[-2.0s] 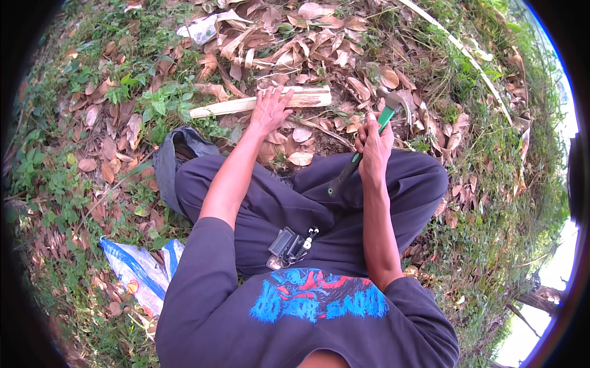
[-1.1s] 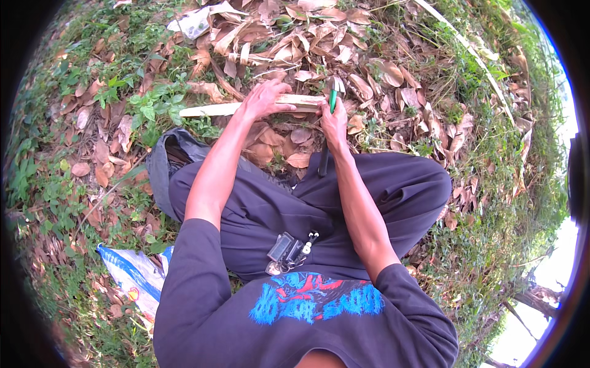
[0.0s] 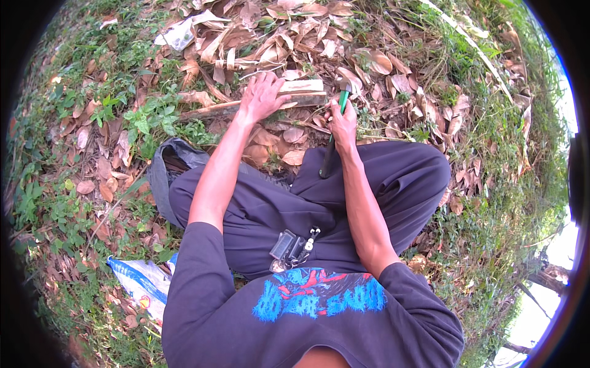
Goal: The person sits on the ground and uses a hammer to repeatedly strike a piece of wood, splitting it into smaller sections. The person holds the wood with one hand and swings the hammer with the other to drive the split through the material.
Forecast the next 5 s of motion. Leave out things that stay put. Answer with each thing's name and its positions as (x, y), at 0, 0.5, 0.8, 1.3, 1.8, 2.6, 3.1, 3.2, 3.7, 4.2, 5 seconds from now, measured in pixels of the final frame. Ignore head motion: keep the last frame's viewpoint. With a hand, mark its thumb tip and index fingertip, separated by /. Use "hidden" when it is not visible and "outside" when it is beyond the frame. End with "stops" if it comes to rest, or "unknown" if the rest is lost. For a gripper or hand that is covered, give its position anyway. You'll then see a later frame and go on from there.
claw hammer with green and black handle: (338, 121) (340, 121) (338, 122) (334, 122) (335, 124) (342, 121) (341, 121) (342, 120) (351, 121) (347, 122) (343, 119)
short pale piece of wood: (289, 87) (292, 91) (271, 67) (278, 84) (250, 63) (263, 79) (239, 103) (239, 102) (252, 93) stops
left hand: (288, 97)/(282, 80) (285, 97)/(284, 82) (271, 83)/(262, 69) (270, 101)/(264, 87) (253, 83)/(241, 73) (255, 92)/(253, 75) (244, 112)/(244, 90) (244, 111)/(244, 90) (255, 102)/(253, 86) (254, 101)/(253, 85) (254, 105)/(257, 89)
right hand: (334, 101)/(330, 103) (338, 101)/(335, 100) (336, 102)/(331, 103) (332, 104)/(329, 103) (329, 104)/(327, 104) (343, 102)/(338, 101) (341, 102)/(338, 103) (341, 103)/(338, 104) (350, 101)/(347, 101) (346, 103)/(343, 103) (339, 101)/(339, 102)

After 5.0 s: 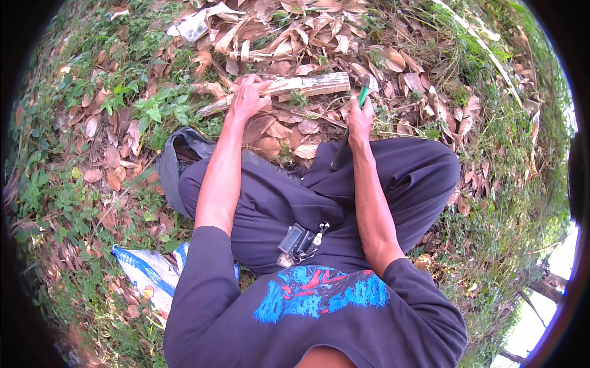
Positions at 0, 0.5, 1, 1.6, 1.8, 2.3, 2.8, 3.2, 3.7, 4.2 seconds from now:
claw hammer with green and black handle: (356, 115) (322, 105) (308, 103) (307, 103) (307, 104) (306, 105) (309, 97) (314, 98) (315, 96) (318, 95)
left hand: (268, 97)/(271, 81) (272, 98)/(274, 82) (273, 100)/(276, 81) (290, 94)/(284, 87) (290, 92)/(286, 88) (291, 92)/(288, 87) (292, 93)/(289, 87) (290, 93)/(289, 86) (295, 83)/(295, 78) (297, 81)/(296, 78)
right hand: (353, 96)/(353, 98) (312, 88)/(313, 89) (295, 85)/(295, 81) (293, 88)/(294, 84) (293, 88)/(298, 84) (294, 88)/(295, 90) (298, 83)/(298, 83) (301, 82)/(302, 82) (301, 78)/(303, 81) (308, 85)/(309, 86)

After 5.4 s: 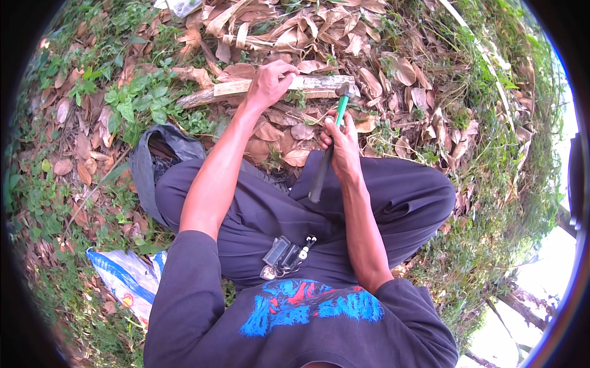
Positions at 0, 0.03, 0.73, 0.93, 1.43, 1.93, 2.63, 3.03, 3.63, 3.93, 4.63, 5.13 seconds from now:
claw hammer with green and black handle: (336, 129) (337, 129) (334, 129) (334, 131) (334, 133) (311, 112) (304, 112) (329, 120) (352, 138) (350, 133) (332, 119) (326, 120)
right hand: (327, 118)/(329, 114) (328, 119)/(330, 114) (324, 122)/(326, 114) (323, 123)/(326, 116) (324, 123)/(325, 118) (295, 105)/(300, 89) (291, 104)/(293, 99) (319, 111)/(317, 106) (345, 130)/(341, 143) (340, 123)/(343, 139) (317, 110)/(323, 123) (316, 113)/(318, 124)

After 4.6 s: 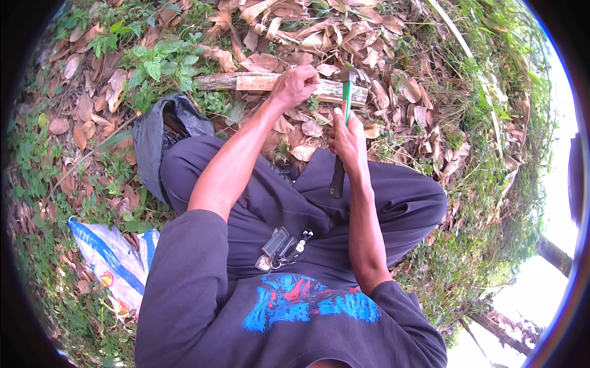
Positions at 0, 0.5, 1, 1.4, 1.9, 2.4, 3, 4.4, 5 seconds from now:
claw hammer with green and black handle: (346, 120) (338, 121) (342, 119) (335, 123) (345, 119) (346, 123) (368, 139) (350, 123) (337, 123)
right hand: (334, 109)/(337, 122) (330, 113)/(330, 124) (332, 113)/(330, 120) (327, 113)/(326, 119) (335, 111)/(333, 120) (337, 123)/(336, 126) (356, 150)/(356, 161) (331, 136)/(336, 143) (326, 135)/(332, 141)

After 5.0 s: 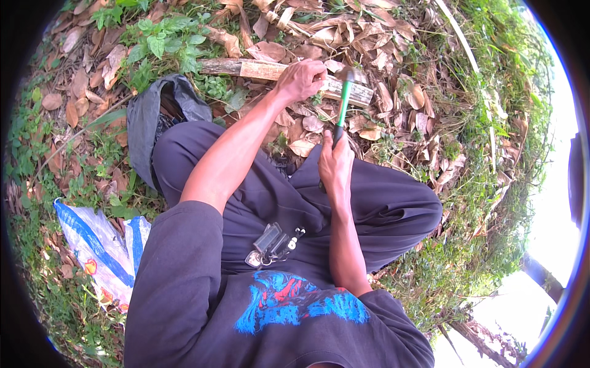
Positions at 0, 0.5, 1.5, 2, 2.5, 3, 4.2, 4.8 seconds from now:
right hand: (328, 132)/(332, 139) (324, 136)/(328, 144) (326, 135)/(330, 142) (325, 137)/(328, 145) (326, 137)/(329, 144) (325, 136)/(329, 142) (320, 138)/(324, 148) (322, 137)/(325, 145)

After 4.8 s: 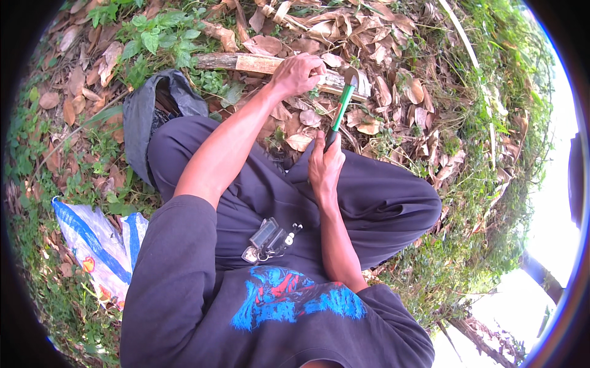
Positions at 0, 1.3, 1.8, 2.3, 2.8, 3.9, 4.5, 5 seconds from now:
claw hammer with green and black handle: (337, 121) (326, 119) (341, 125) (345, 126) (342, 126) (339, 120) (354, 119) (351, 118)
left hand: (319, 75)/(317, 72) (282, 78)/(286, 56) (282, 77)/(281, 57) (289, 76)/(282, 57) stops
right hand: (320, 131)/(323, 139) (312, 129)/(316, 137) (324, 139)/(325, 148) (328, 142)/(329, 151) (326, 142)/(326, 151) (326, 131)/(326, 141) (336, 131)/(333, 142) (332, 129)/(333, 137)

